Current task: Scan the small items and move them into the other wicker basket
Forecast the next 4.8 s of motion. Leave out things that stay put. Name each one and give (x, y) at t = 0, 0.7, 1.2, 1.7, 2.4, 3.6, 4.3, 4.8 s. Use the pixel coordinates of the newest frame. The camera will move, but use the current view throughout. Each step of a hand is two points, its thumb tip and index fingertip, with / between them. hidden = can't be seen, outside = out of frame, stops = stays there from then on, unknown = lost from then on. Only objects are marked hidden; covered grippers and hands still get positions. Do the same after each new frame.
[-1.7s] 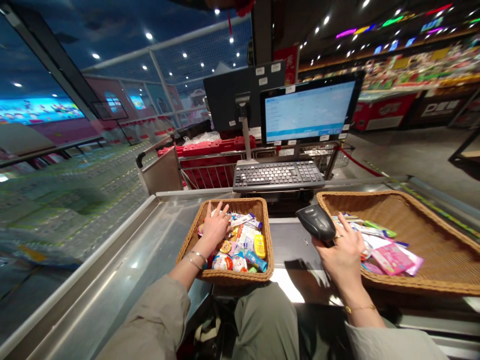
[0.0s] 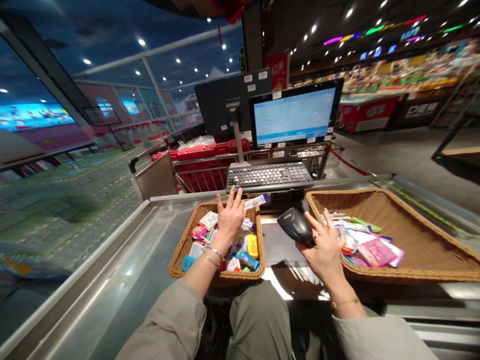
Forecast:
black handheld barcode scanner: (296, 226) (296, 227) (298, 227) (324, 227) (397, 236) (369, 230) (315, 219) (311, 222)
slim white and blue candy stick: (255, 202) (272, 204) (275, 203) (291, 203) (340, 218) (335, 217) hidden hidden
left hand: (244, 208)/(246, 204) (262, 209)/(262, 204) (265, 208)/(264, 203) (279, 207)/(277, 202) (320, 216)/(320, 213) (307, 228)/(307, 207) (248, 227)/(248, 213) (258, 251)/(254, 232)
right hand: (301, 238)/(299, 231) (300, 238)/(299, 233) (304, 238)/(302, 231) (322, 238)/(327, 228) (381, 243)/(398, 239) (355, 240)/(372, 232) (311, 229)/(316, 221) (307, 232)/(312, 226)

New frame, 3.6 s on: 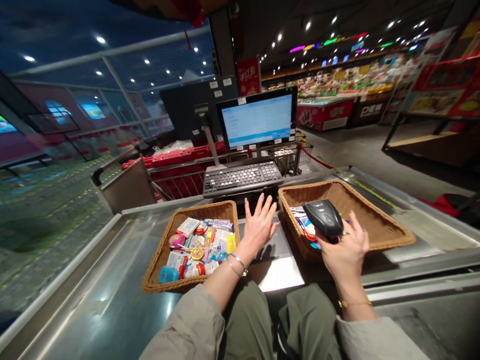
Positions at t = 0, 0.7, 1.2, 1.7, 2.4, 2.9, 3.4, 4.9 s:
black handheld barcode scanner: (324, 218) (282, 214) (280, 217) (281, 217) (279, 217) (275, 221) (269, 225) (281, 222)
small yellow candy box: (231, 245) (231, 245) (231, 245) (229, 246) (220, 231) (236, 212) (245, 207) (257, 203)
left hand: (278, 222)/(277, 204) (226, 229)/(226, 215) (238, 251)/(233, 233) (235, 254)/(231, 243) (216, 233)/(218, 231) (229, 216)/(233, 208) (239, 213)/(243, 204) (251, 209)/(254, 201)
right hand: (314, 228)/(327, 219) (279, 224)/(283, 216) (277, 226)/(281, 220) (277, 227)/(281, 220) (278, 228)/(281, 220) (275, 232)/(277, 222) (273, 236)/(273, 229) (285, 232)/(284, 224)

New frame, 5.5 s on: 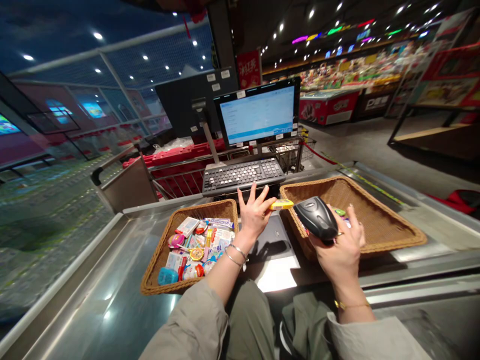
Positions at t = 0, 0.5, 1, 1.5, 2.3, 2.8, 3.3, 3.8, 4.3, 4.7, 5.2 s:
black handheld barcode scanner: (317, 218) (361, 219) (359, 219) (327, 216) (280, 211) (279, 214) stops
small yellow candy box: (281, 204) (306, 202) (327, 228) stops
flat white and red chocolate box: (223, 239) (223, 239) (223, 239) (223, 239) (223, 239) (223, 239) (219, 239) (204, 229) (213, 235) (215, 236) (217, 236)
left hand: (272, 207)/(276, 199) (294, 209)/(298, 197) (299, 217)/(293, 196) (272, 223)/(266, 204) (222, 231)/(220, 218) (221, 236)/(219, 229) (221, 233)/(216, 230) (202, 223)/(198, 222) (209, 240)/(210, 226) (207, 247)/(213, 226) (211, 247)/(214, 227)
right hand: (308, 229)/(323, 210) (343, 226)/(367, 217) (342, 227)/(364, 218) (315, 225)/(334, 212) (275, 223)/(284, 207) (276, 225)/(282, 211) (274, 226)/(282, 213) stops

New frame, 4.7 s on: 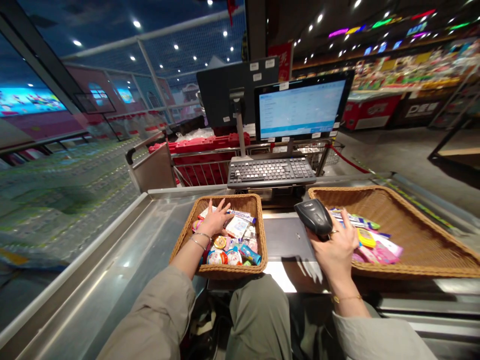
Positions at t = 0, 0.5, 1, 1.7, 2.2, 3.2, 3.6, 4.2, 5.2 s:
black handheld barcode scanner: (314, 217) (315, 217) (315, 218) (311, 220) (303, 222) (309, 223) (328, 222) (379, 226) (415, 236)
flat white and red chocolate box: (237, 227) (239, 227) (242, 223) (245, 202) (261, 195) (269, 193) (281, 192) (307, 196) (331, 212)
left hand: (227, 236)/(234, 217) (230, 237)/(235, 218) (235, 232)/(238, 215) (243, 213)/(239, 190) (262, 207)/(253, 183) (271, 205)/(260, 182) (282, 204)/(274, 181) (311, 208)/(306, 181) (323, 209)/(326, 191)
right hand: (309, 227)/(317, 215) (310, 228)/(317, 216) (311, 229)/(318, 215) (308, 231)/(313, 218) (304, 234)/(305, 224) (310, 234)/(311, 225) (325, 232)/(333, 219) (364, 233)/(384, 226) (390, 239)/(418, 239)

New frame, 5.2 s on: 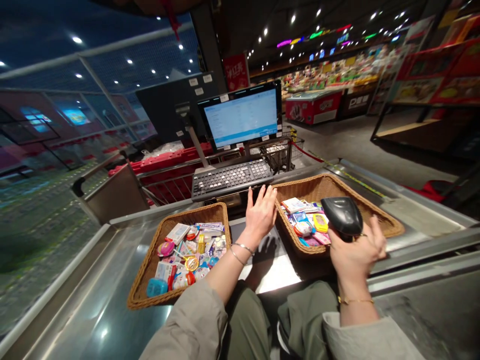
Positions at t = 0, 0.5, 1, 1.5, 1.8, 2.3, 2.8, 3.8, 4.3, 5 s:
black handheld barcode scanner: (343, 216) (321, 214) (284, 211) (263, 212) (263, 215) stops
slim white and blue candy stick: (211, 227) (211, 227) (211, 227) (211, 227) (211, 227) (211, 230) (190, 215) (208, 228) (197, 211) (199, 233)
left hand: (277, 207)/(276, 190) (257, 218)/(255, 200) (214, 224)/(212, 208) (205, 228)/(203, 213) (216, 233)/(218, 222) (215, 232)/(217, 234) (202, 215)/(203, 217) (214, 233)/(219, 235) (203, 214)/(201, 213) (198, 230)/(198, 221)
right hand: (327, 223)/(346, 218) (307, 223)/(325, 216) (275, 222)/(287, 212) (260, 224)/(266, 211) (260, 226)/(266, 215) (260, 226)/(265, 216) (261, 228)/(265, 218) stops

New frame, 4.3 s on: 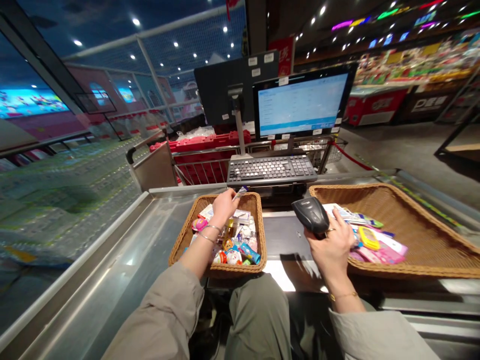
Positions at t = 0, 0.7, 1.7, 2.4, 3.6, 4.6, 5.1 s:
black handheld barcode scanner: (311, 215) (310, 215) (315, 216) (309, 218) (303, 220) (337, 221) (386, 227)
slim white and blue candy stick: (239, 194) (237, 216) (242, 215) (247, 197) (281, 192) (297, 195) (325, 210)
left hand: (237, 199)/(235, 198) (229, 213)/(230, 204) (235, 219)/(236, 223) (242, 201)/(245, 196) (271, 199)/(274, 192) (287, 200)/(290, 194) (310, 207)/(314, 205)
right hand: (307, 226)/(315, 215) (307, 227)/(314, 215) (311, 227)/(317, 217) (308, 229)/(312, 218) (305, 231)/(307, 223) (331, 231)/(343, 218) (365, 233)/(394, 228)

